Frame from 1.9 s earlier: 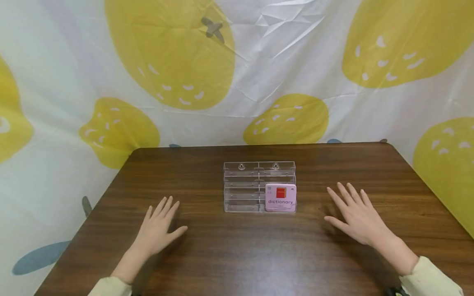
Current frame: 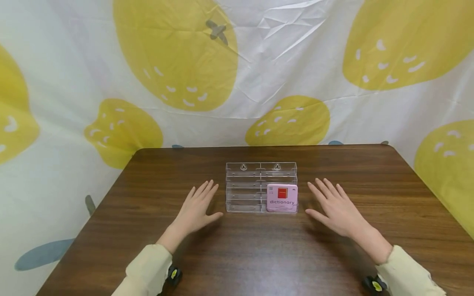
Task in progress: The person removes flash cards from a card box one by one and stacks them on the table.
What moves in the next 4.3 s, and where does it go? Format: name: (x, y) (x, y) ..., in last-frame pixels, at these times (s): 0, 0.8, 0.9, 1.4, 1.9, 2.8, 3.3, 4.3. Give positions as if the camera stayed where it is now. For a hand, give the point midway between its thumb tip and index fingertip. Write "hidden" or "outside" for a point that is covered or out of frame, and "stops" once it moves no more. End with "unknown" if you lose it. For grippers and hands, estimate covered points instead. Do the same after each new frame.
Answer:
right hand: (306, 194) (295, 189) (294, 189) (288, 187) (290, 187) (292, 182) (295, 178) (288, 191)

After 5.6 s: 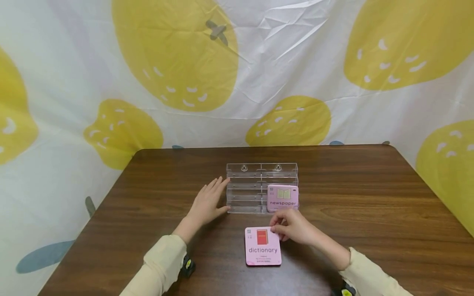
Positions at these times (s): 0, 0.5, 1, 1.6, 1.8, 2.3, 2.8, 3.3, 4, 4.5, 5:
pink dictionary flash card: (263, 245) (260, 253) (259, 260) stops
right hand: (272, 225) (269, 232) (269, 239) (270, 238) (269, 237) (270, 232) (277, 218) (289, 204) (297, 188) stops

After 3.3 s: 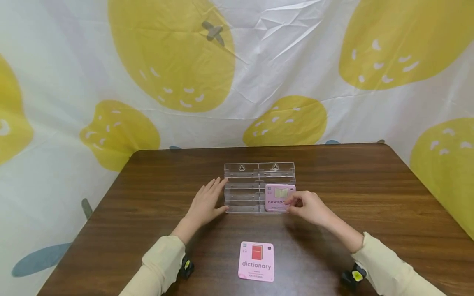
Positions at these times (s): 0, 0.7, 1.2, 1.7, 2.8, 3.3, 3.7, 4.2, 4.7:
pink newspaper flash card: (280, 198) (280, 198) (281, 198) (280, 198) (282, 187) (279, 191) (275, 196) (269, 211) (262, 228)
right hand: (287, 203) (294, 187) (291, 186) (291, 185) (295, 177) (293, 179) (289, 183) (283, 194) (275, 212)

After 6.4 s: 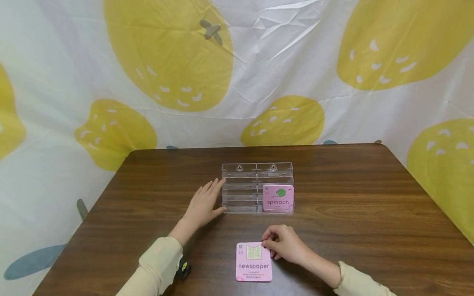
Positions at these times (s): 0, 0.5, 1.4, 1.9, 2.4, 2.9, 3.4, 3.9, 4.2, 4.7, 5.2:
pink spinach flash card: (278, 198) (278, 198) (278, 198) (278, 198) (278, 198) (278, 199) (278, 198) (279, 196) (280, 194) (280, 189) (281, 186)
right hand: (263, 237) (266, 234) (285, 206) (289, 194) (292, 190) (287, 187) (289, 186) (291, 182) (292, 181) (293, 177) (293, 174)

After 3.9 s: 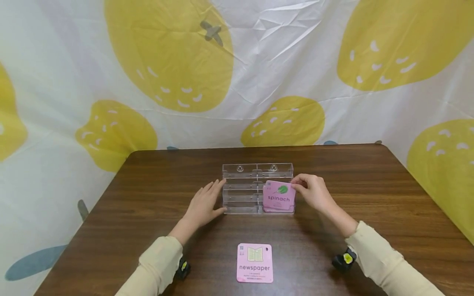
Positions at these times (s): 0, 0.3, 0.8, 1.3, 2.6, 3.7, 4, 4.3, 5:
pink spinach flash card: (280, 196) (281, 194) (281, 190) (281, 186) (258, 221) (255, 261) stops
right hand: (291, 182) (293, 181) (293, 177) (294, 174) (272, 204) (265, 239) stops

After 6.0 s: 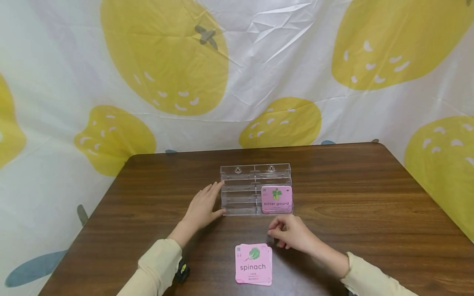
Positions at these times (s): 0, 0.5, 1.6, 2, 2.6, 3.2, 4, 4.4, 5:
pink bitter gourd flash card: (277, 200) (277, 200) (276, 199) (277, 199) (277, 198) (278, 193) (275, 194) (269, 205) (262, 227)
right hand: (270, 227) (279, 208) (287, 187) (286, 188) (287, 186) (290, 180) (287, 182) (282, 190) (273, 209)

